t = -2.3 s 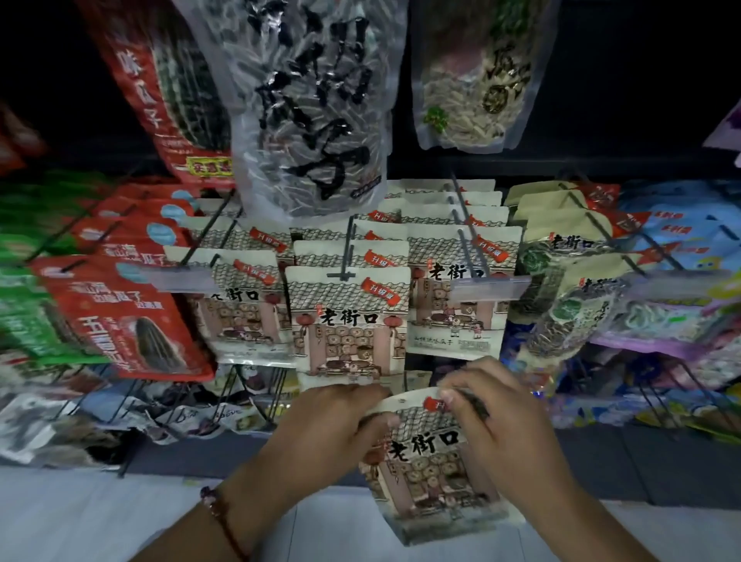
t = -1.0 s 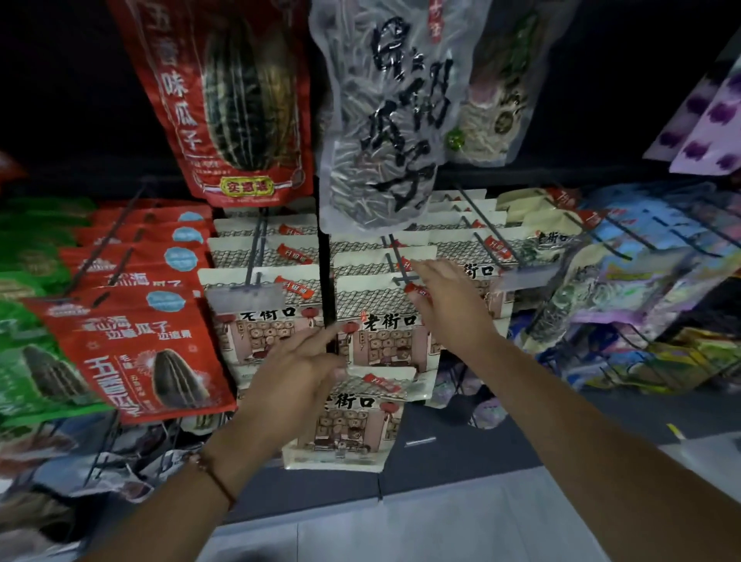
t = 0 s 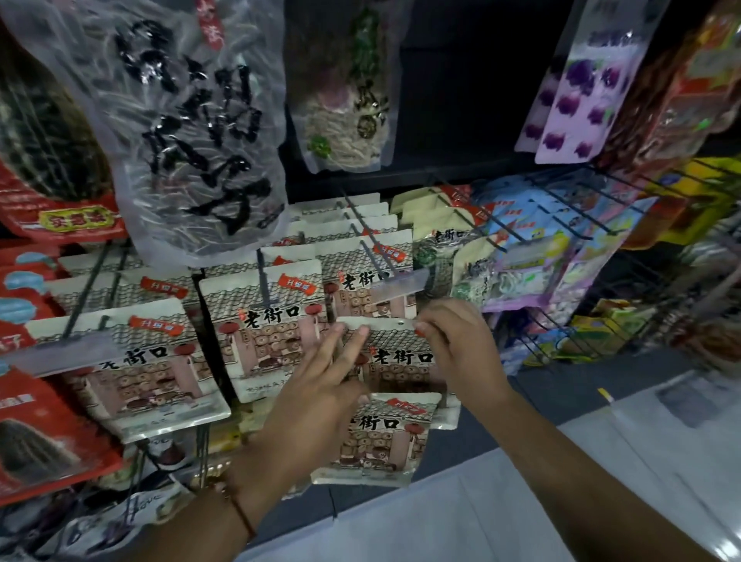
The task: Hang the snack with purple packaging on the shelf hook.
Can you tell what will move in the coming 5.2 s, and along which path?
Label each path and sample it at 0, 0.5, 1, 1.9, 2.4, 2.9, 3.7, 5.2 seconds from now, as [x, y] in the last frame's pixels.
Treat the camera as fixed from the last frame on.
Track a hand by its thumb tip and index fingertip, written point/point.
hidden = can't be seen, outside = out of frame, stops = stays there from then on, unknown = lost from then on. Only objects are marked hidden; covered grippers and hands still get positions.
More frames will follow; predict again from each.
white Laojiekou sunflower seed bag: [376, 438] [387, 421] [386, 404] [382, 392] [340, 410] [212, 501] [82, 499] [122, 432]
white Laojiekou sunflower seed bag: [397, 365] [395, 334] [395, 324] [383, 314] [373, 319] stops
white Laojiekou sunflower seed bag: [133, 373] [133, 373] [133, 373] [133, 373] [133, 373] [133, 373] [138, 369] [223, 429]
left hand: [360, 407]/[362, 411] [380, 379]/[387, 381] [370, 376]/[375, 371] [375, 339]/[369, 351] [317, 373]/[316, 385] [184, 445]/[184, 454] [21, 474]/[21, 479] [74, 369]/[76, 383]
right hand: [421, 319]/[417, 320] [416, 295]/[412, 295] [416, 276]/[404, 278] [404, 280]/[394, 240] [411, 344]/[443, 285] [169, 431]/[204, 349] [130, 326]/[118, 318] [209, 372]/[207, 378]

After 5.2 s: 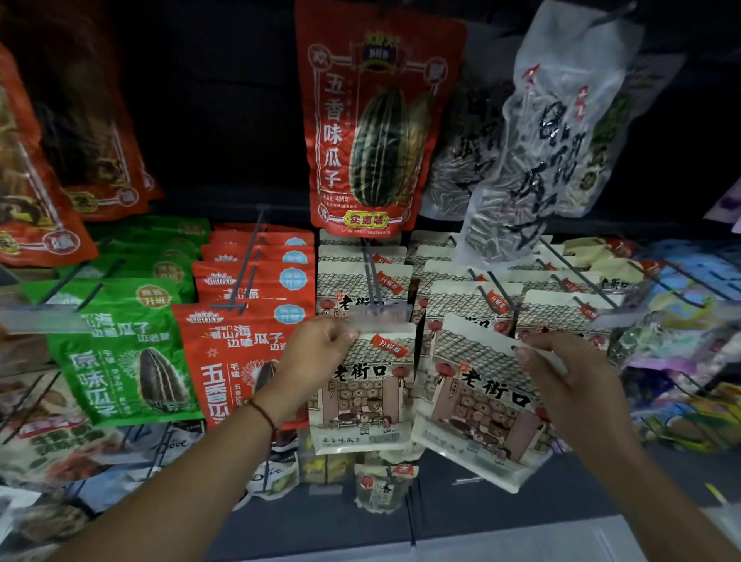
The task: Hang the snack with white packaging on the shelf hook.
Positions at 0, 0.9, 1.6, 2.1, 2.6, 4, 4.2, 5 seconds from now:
white Laojiekou sunflower seed bag: [361, 392] [369, 368] [363, 353] stops
white Laojiekou sunflower seed bag: [486, 403] [479, 405] [453, 425] [450, 473] [447, 439] [459, 368] [464, 369] [455, 374]
left hand: [355, 332]/[353, 343] [371, 310]/[373, 324] [338, 302]/[358, 302] [349, 337]/[345, 300] [448, 402]/[446, 368] [470, 301]/[464, 303] [459, 327]/[469, 288] [578, 406]/[561, 344]
right hand: [521, 350]/[521, 354] [503, 352]/[501, 354] [483, 381]/[481, 380] [472, 420]/[469, 427] [480, 388]/[476, 394] [505, 316]/[494, 303] [499, 323]/[496, 292] [593, 409]/[600, 353]

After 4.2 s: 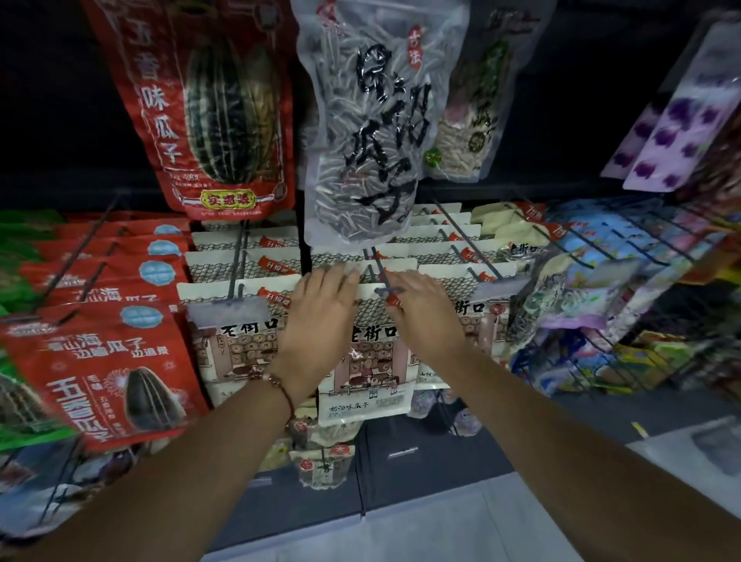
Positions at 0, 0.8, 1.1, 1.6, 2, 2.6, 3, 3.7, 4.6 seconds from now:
blue and lilac marshmallow bag: hidden [663, 278] [663, 278] [663, 278] [663, 278] [663, 278] [669, 275] [709, 317] [631, 313]
left hand: [346, 311]/[353, 268] [450, 385]/[437, 322] [567, 393]/[549, 334] [666, 363]/[648, 311] [702, 333]/[696, 289] [687, 309]/[687, 271] [701, 290]/[710, 249] outside/[721, 259] [652, 272]/[648, 269]
right hand: [386, 303]/[383, 270] [471, 386]/[480, 327] [596, 401]/[600, 344] [708, 377]/[710, 330] [719, 338]/[731, 300] [728, 291]/[733, 256] [722, 253]/[709, 250] outside/[740, 290] [679, 267]/[667, 268]

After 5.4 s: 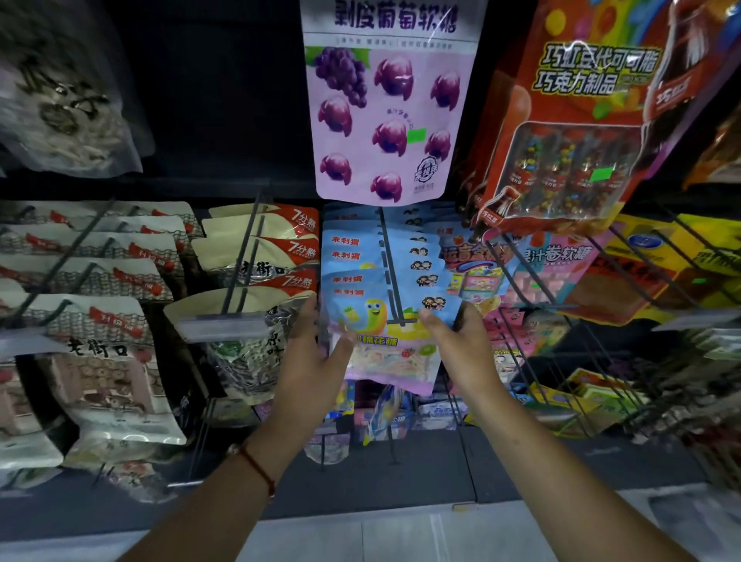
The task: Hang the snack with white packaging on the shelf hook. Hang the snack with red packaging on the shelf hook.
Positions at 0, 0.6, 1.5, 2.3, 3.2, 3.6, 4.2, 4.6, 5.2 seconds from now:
blue gumball machine candy pack: hidden [388, 414] [388, 414] [395, 408] [384, 484] [335, 477] [314, 445] [315, 419] [313, 407]
left hand: [352, 330]/[336, 292] [332, 451]/[322, 413] [377, 446]/[380, 418] [369, 434]/[376, 411] [351, 495]/[349, 484] [324, 482]/[296, 455] [302, 458]/[270, 431] [301, 433]/[271, 403] [286, 471]/[270, 440]
right hand: [424, 310]/[433, 297] [396, 459]/[427, 406] [394, 430]/[406, 398] [407, 409]/[423, 387] [396, 489]/[402, 462] [352, 472]/[354, 461] [331, 428]/[352, 393] [332, 404]/[359, 371] [335, 468]/[364, 434]

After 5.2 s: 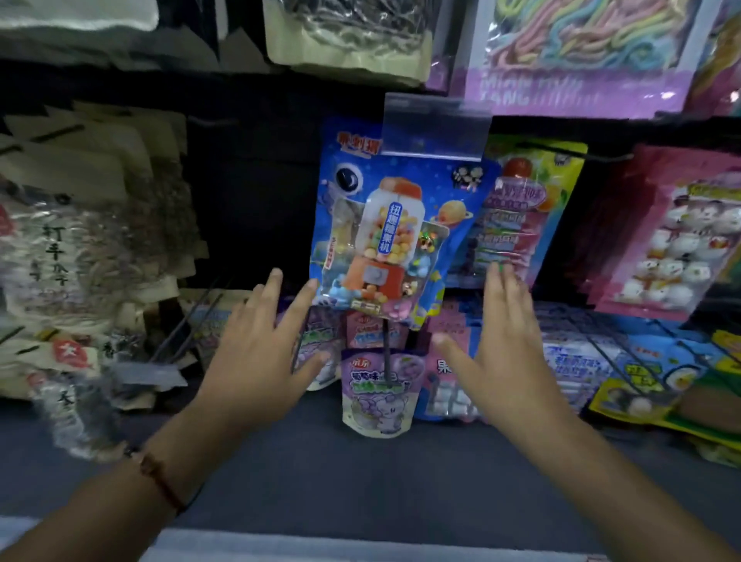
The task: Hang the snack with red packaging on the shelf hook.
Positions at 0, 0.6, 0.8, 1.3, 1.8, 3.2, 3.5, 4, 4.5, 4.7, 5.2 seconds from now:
small purple grape candy pouch: [381, 394] [381, 394] [381, 394] [381, 394] [381, 394] [294, 471] [285, 424] [284, 424] [292, 384] [278, 364] [278, 364]
left hand: [330, 349]/[309, 278] [186, 301]/[195, 208] [120, 149]/[154, 56] [80, 215]/[191, 121] [338, 412]/[342, 342] [277, 414]/[279, 425] [269, 373]/[270, 390] [269, 369]/[275, 376] [270, 373]/[272, 343] [226, 406]/[237, 358] unknown
right hand: [436, 328]/[499, 260] [337, 240]/[385, 126] [307, 133]/[379, 73] [361, 265]/[431, 177] [426, 420]/[436, 358] [305, 426]/[318, 425] [301, 382]/[309, 390] [303, 376]/[308, 387] [311, 375]/[322, 347] [292, 409]/[314, 358] unknown

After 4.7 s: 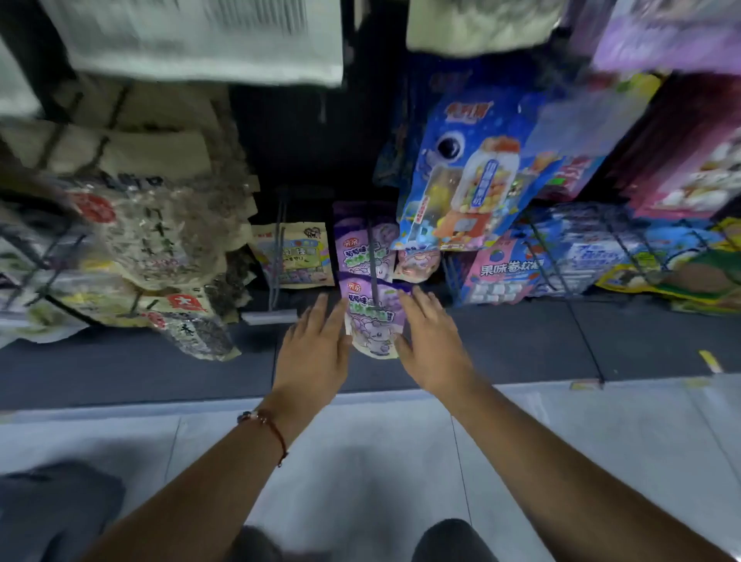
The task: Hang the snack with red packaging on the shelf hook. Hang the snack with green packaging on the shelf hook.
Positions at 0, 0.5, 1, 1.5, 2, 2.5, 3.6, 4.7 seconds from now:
left hand: [346, 338]/[341, 299] outside unknown
right hand: [397, 335]/[403, 292] [315, 325]/[385, 204] unknown

